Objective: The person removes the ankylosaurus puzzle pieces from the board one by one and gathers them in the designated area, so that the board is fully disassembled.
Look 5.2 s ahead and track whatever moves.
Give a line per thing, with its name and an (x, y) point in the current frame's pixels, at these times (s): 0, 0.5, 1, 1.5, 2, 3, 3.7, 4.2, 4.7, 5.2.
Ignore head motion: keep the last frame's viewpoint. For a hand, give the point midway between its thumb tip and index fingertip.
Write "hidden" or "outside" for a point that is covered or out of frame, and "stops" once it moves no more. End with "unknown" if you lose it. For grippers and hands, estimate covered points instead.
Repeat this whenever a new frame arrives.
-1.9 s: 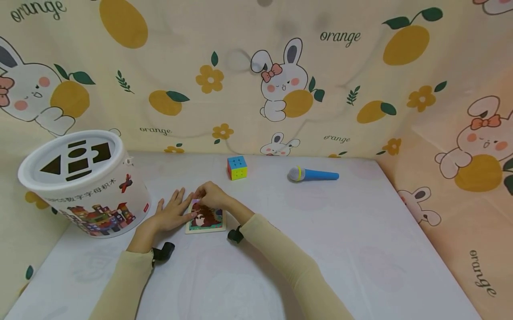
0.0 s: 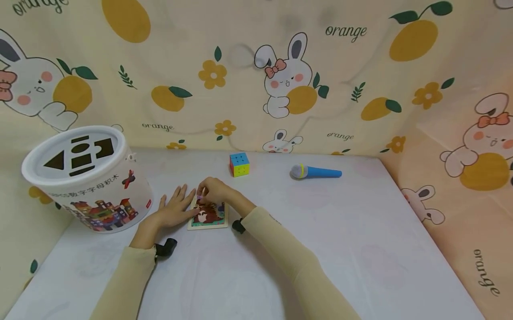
purple and red corner puzzle piece: (201, 200) (200, 200) (199, 200) (198, 199) (201, 199) (199, 194) (201, 193) (227, 189) (240, 204) (242, 205)
left hand: (202, 199) (201, 199) (200, 207) (200, 207) stops
right hand: (205, 199) (205, 199) (204, 197) (202, 200) (204, 198) (204, 192) (208, 193) (232, 186) (245, 199) (247, 199)

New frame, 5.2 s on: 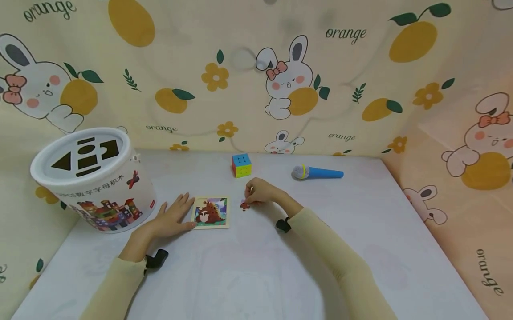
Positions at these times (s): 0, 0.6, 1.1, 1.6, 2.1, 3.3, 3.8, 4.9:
purple and red edge puzzle piece: (212, 203) (212, 203) (210, 202) (210, 200) (212, 199) (250, 197) (259, 205) (258, 205)
right hand: (249, 200) (213, 204) (214, 205) (213, 203) (215, 201) (254, 193) (263, 201) (231, 195)

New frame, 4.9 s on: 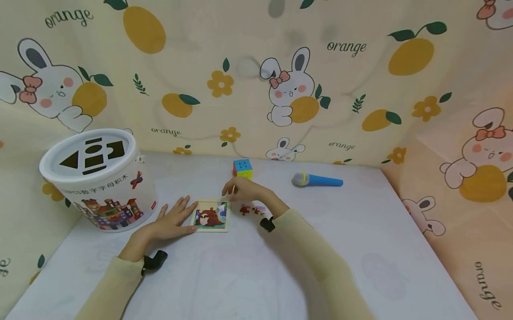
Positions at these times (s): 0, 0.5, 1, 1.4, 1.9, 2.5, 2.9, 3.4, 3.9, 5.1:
right hand: (232, 199) (218, 205) (221, 207) (224, 209) (223, 206) (223, 208) (221, 205) stops

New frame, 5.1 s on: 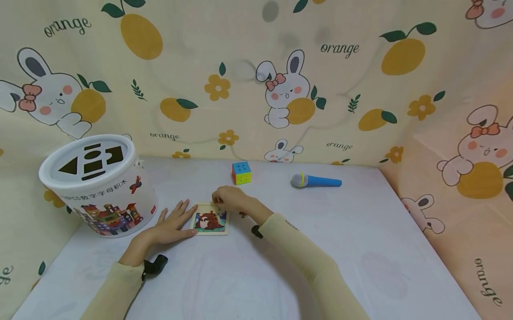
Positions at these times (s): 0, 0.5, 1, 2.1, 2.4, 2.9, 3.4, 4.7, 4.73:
pale purple and white corner puzzle piece: (220, 208) (220, 209) (237, 202) (275, 214) stops
right hand: (220, 205) (223, 204) (244, 196) (280, 211) (282, 210) (250, 207) (211, 216) stops

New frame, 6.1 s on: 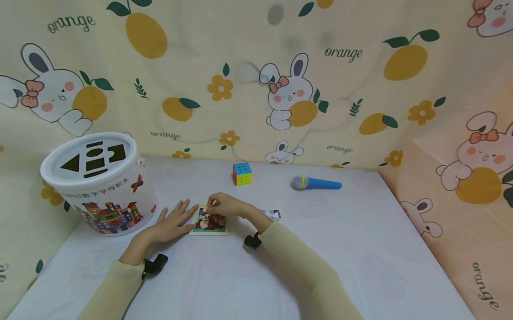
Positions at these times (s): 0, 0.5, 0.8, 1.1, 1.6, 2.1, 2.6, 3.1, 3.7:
blue and brown edge puzzle piece: (204, 215) (237, 218) (243, 225) (244, 228) stops
right hand: (214, 212) (241, 214) (248, 221) (251, 225) (251, 227) (245, 220) (221, 214) (216, 215) (216, 217)

